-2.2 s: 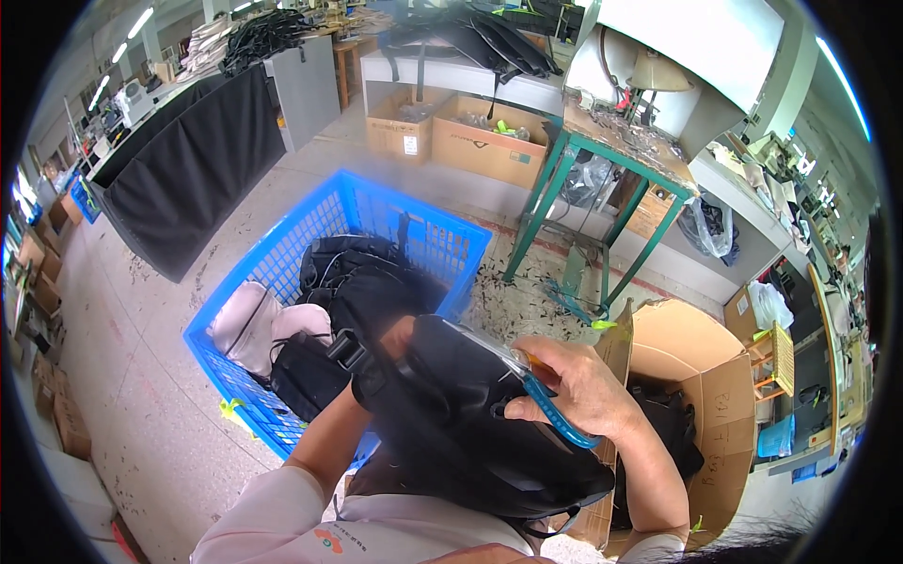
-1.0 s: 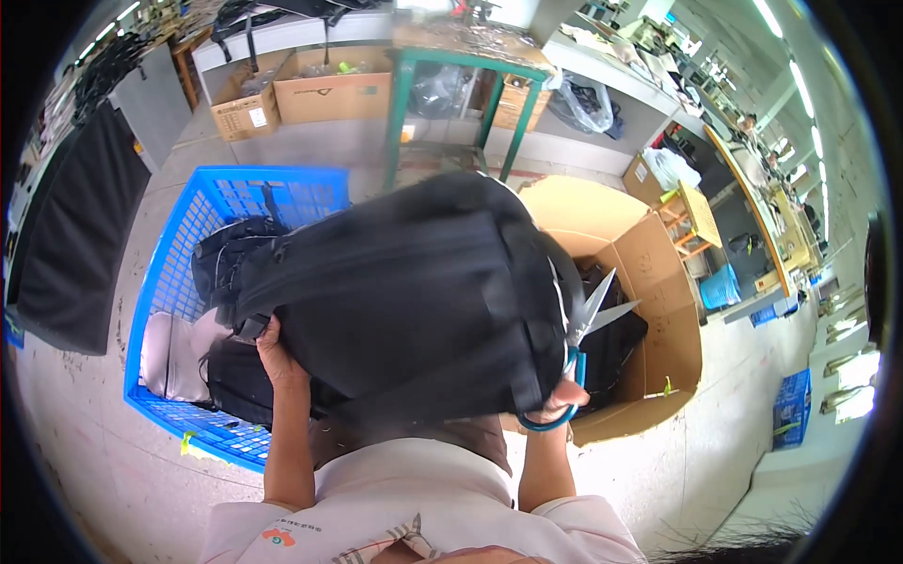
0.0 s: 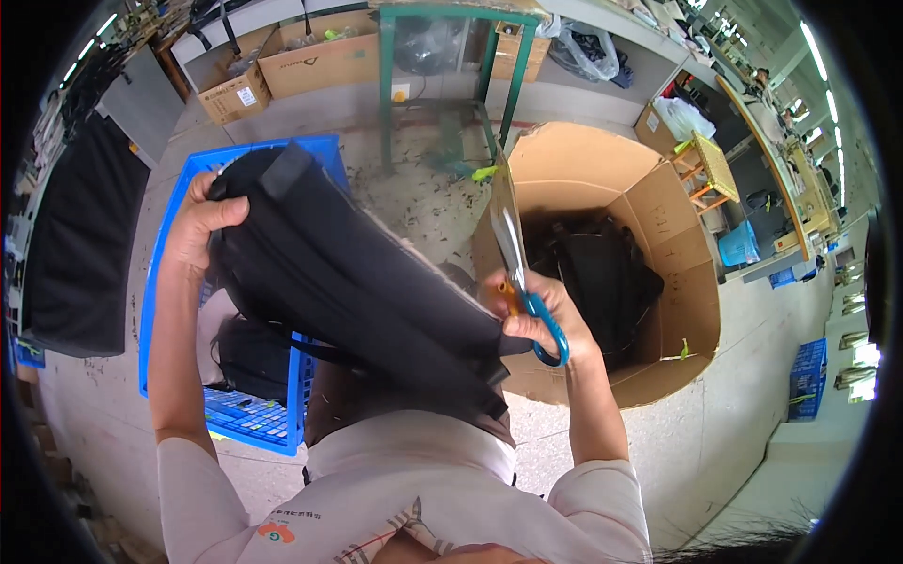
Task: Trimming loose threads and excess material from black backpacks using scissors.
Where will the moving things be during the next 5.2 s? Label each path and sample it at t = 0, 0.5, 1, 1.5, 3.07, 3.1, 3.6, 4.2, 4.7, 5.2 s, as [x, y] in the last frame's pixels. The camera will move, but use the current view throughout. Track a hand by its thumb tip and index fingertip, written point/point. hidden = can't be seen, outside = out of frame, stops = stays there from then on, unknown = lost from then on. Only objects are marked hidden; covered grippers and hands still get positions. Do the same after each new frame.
blue-handled scissors: [526, 296] [545, 327] [532, 350] [526, 348] [505, 323] [505, 320] [474, 286] [461, 281] [441, 270] [428, 265]
black backpack: [360, 282] [364, 291] [356, 292] [351, 291] [358, 276] [357, 274] [351, 271] [341, 274] [332, 275] [331, 272]
left hand: [246, 212]/[256, 178] [245, 202]/[254, 179] [237, 199]/[246, 177] [235, 197]/[246, 173] [258, 205]/[269, 177] [259, 205]/[269, 177] [263, 213]/[269, 185] [253, 224]/[265, 189] [256, 227]/[265, 194] [257, 232]/[265, 201]
right hand: [498, 330]/[492, 286] [524, 367]/[539, 308] [512, 389]/[525, 331] [509, 381]/[520, 333] [489, 346]/[501, 299] [488, 345]/[501, 297] [463, 320]/[478, 266] [450, 313]/[460, 261] [430, 305]/[439, 251] [416, 293]/[430, 244]

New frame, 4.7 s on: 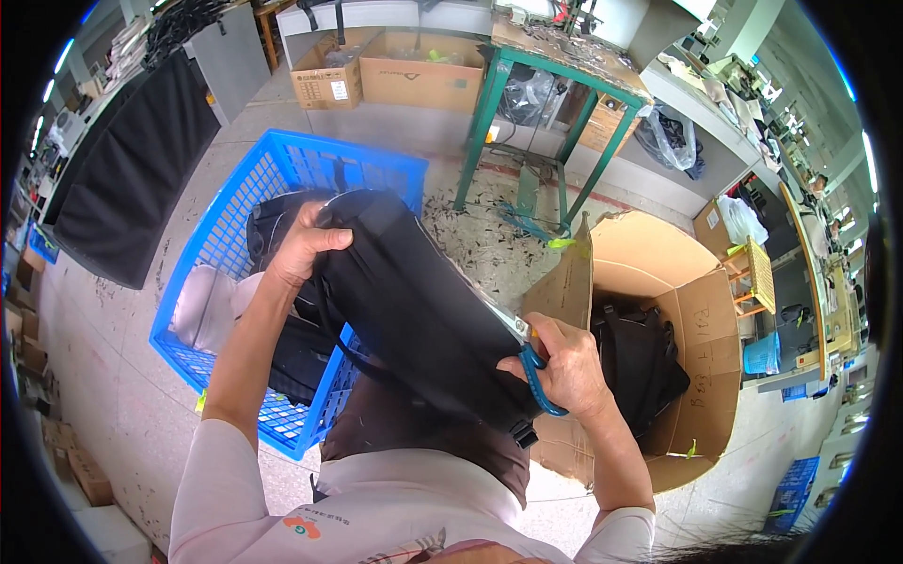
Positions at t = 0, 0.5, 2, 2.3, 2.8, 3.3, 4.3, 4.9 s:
blue-handled scissors: [525, 340] [517, 332] [539, 302] [547, 307] [552, 305] [582, 294] [585, 302] [584, 302]
black backpack: [416, 313] [418, 311] [451, 326] [457, 329] [462, 330] [479, 337] [495, 331] [499, 334]
left hand: [352, 242]/[367, 208] [353, 247]/[365, 216] [410, 272]/[421, 238] [421, 277]/[435, 235] [438, 285]/[452, 240] [473, 291]/[475, 259] [480, 278]/[498, 239] [490, 281]/[496, 253]
right hand: [505, 368]/[529, 322] [497, 355]/[524, 314] [513, 337]/[548, 275] [518, 336]/[556, 280] [521, 331]/[560, 278] [557, 329]/[585, 267] [557, 336]/[583, 278] [561, 329]/[584, 292]

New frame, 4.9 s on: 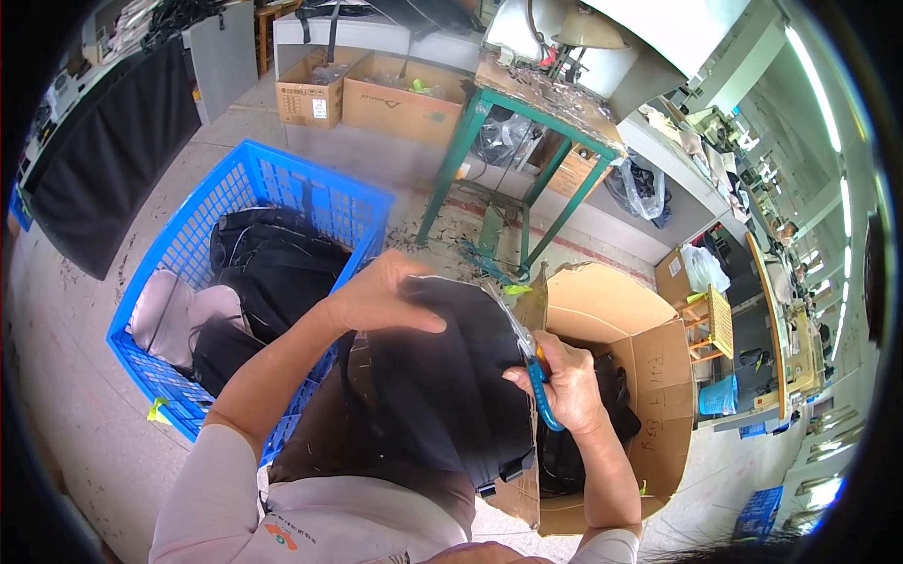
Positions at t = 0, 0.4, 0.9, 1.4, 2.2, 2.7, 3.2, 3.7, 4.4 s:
blue-handled scissors: [531, 354] [647, 403] hidden hidden [503, 294] [546, 344] [526, 439] [505, 427] [490, 411]
black backpack: [444, 378] [522, 385] hidden hidden hidden [599, 438] stops
black backpack: [223, 355] [223, 355] [232, 362] [230, 377] [201, 327] [333, 447] [421, 360] [419, 354] [394, 350]
left hand: [437, 329]/[445, 301] [551, 342]/[568, 281] [252, 353]/[249, 357] [246, 365]/[230, 372] [429, 397]/[377, 324] [379, 261]/[386, 240] [348, 231]/[353, 213] [332, 227]/[335, 209] [317, 232]/[321, 210]
right hand: [506, 379]/[530, 344] [592, 371]/[602, 340] [476, 317]/[484, 300] [413, 319]/[424, 309] [456, 282]/[473, 235] [497, 372]/[521, 325] [496, 460]/[532, 419] [478, 448]/[512, 403] [465, 428]/[497, 391]

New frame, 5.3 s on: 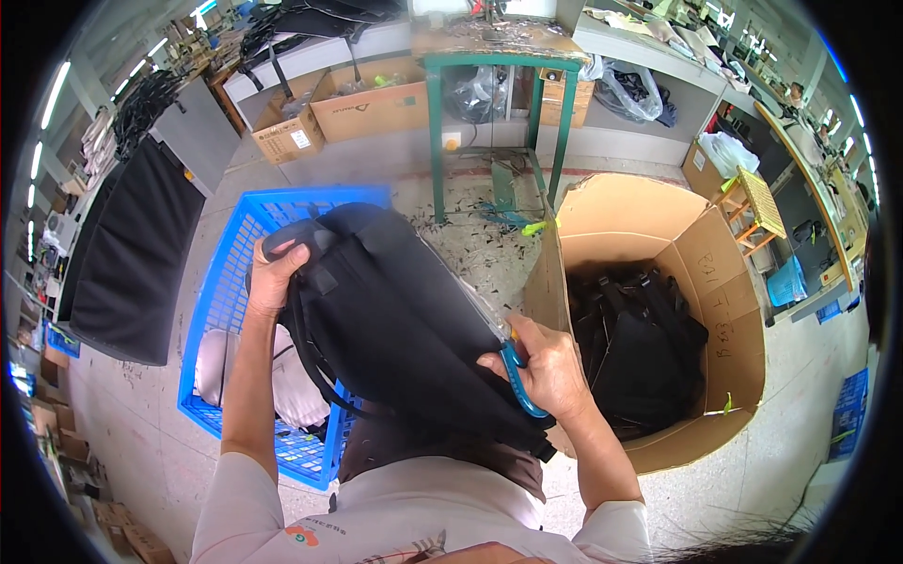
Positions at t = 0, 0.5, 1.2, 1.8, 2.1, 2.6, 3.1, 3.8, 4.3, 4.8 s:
blue-handled scissors: [505, 341] [503, 327] [586, 401] [562, 369] [534, 392] [528, 388] [519, 391] [586, 398] [556, 321] [553, 324]
black backpack: [402, 324] [406, 332] [429, 324] [426, 329] [420, 333] [417, 332] [411, 336] [431, 323] [447, 343] [442, 344]
left hand: [308, 250]/[309, 235] [311, 251]/[312, 237] [335, 226]/[335, 209] [331, 234]/[329, 211] [324, 235]/[322, 216] [324, 239]/[325, 218] [321, 245]/[321, 225] [347, 227]/[341, 209] [376, 244]/[363, 249] [379, 246]/[372, 246]
right hand: [484, 364]/[510, 317] [476, 358]/[500, 323] [564, 423]/[571, 387] [527, 399]/[550, 342] [507, 420]/[534, 364] [502, 412]/[531, 366] [491, 410]/[519, 364] [559, 415]/[576, 385] [524, 355]/[563, 295] [520, 345]/[557, 301]

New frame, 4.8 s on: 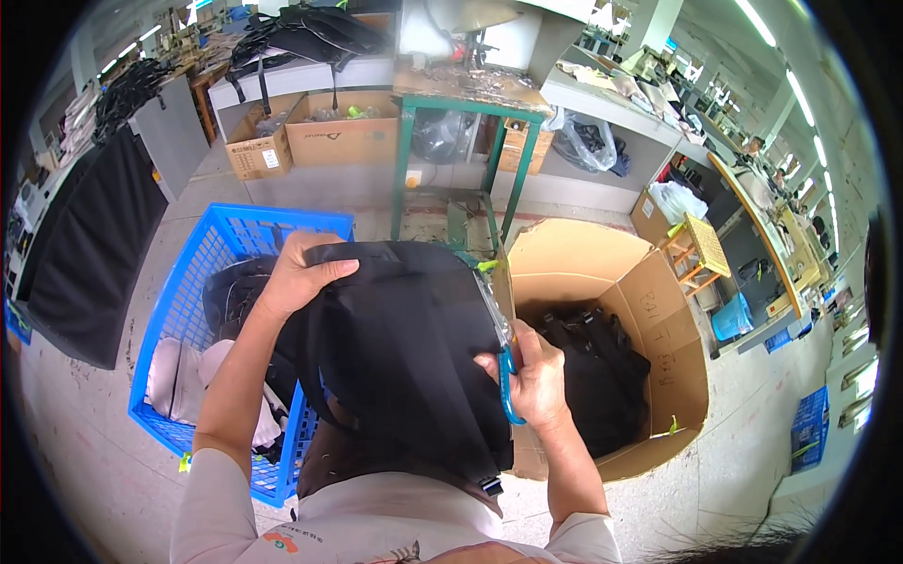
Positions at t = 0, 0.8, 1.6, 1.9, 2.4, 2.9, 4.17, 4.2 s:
blue-handled scissors: [505, 345] [521, 321] [620, 316] [594, 323] [536, 332] [547, 340] [525, 356] [523, 357]
black backpack: [406, 360] [406, 361] [467, 303] [371, 323] [400, 373] [398, 384] [392, 390] [391, 391]
left hand: [356, 267]/[348, 267] [369, 274]/[366, 269] [378, 265]/[395, 234] [333, 275]/[343, 257] [365, 338]/[375, 320] [370, 350]/[364, 337] [307, 350]/[308, 319] [307, 349]/[306, 318]
right hand: [476, 363]/[508, 325] [500, 345]/[517, 305] [565, 319]/[570, 265] [550, 356]/[571, 299] [525, 367]/[539, 304] [537, 364]/[549, 317] [505, 390]/[498, 353] [507, 392]/[500, 353]

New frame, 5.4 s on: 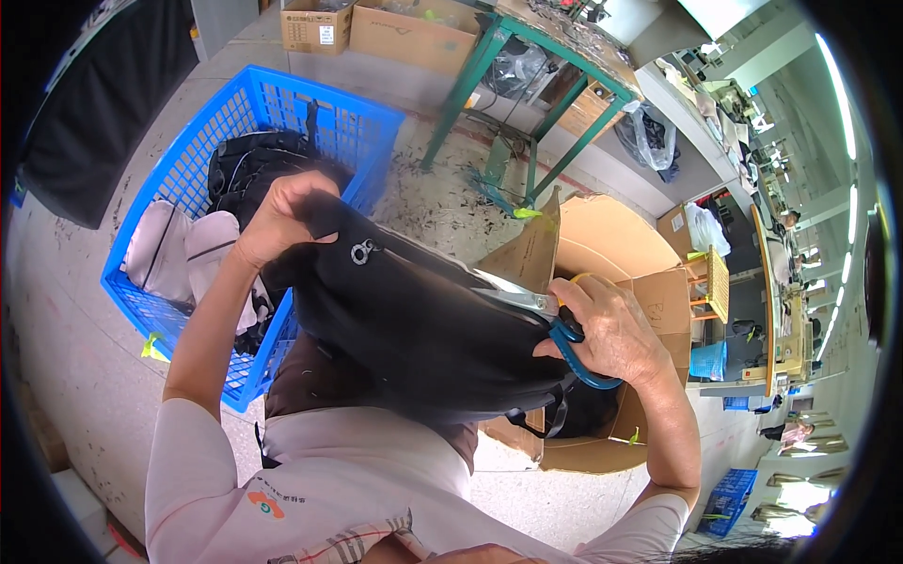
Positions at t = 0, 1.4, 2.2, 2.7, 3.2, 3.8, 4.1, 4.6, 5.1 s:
blue-handled scissors: [553, 312] [515, 298] [501, 293] [484, 279] [614, 289] hidden hidden hidden [473, 196]
black backpack: [423, 321] [400, 322] [396, 317] [392, 309] [474, 309] hidden hidden hidden [574, 309]
black backpack with pale pink lining: [219, 268] [219, 268] [219, 268] [219, 268] [219, 268] [217, 265] [218, 268] [237, 269] [255, 137]
left hand: [332, 242]/[334, 209] [330, 259]/[330, 226] [326, 263]/[328, 228] [336, 256]/[333, 211] [447, 227]/[431, 143] [252, 267]/[231, 268] [245, 265]/[226, 257] [212, 271]/[208, 272] [145, 217]/[148, 198]
right hand: [542, 346]/[564, 298] [507, 335]/[520, 285] [488, 333]/[498, 278] [475, 317]/[490, 267] [568, 253]/[558, 254] [538, 253]/[526, 254] [545, 290]/[529, 287] [577, 391]/[557, 371] [438, 207]/[464, 173]

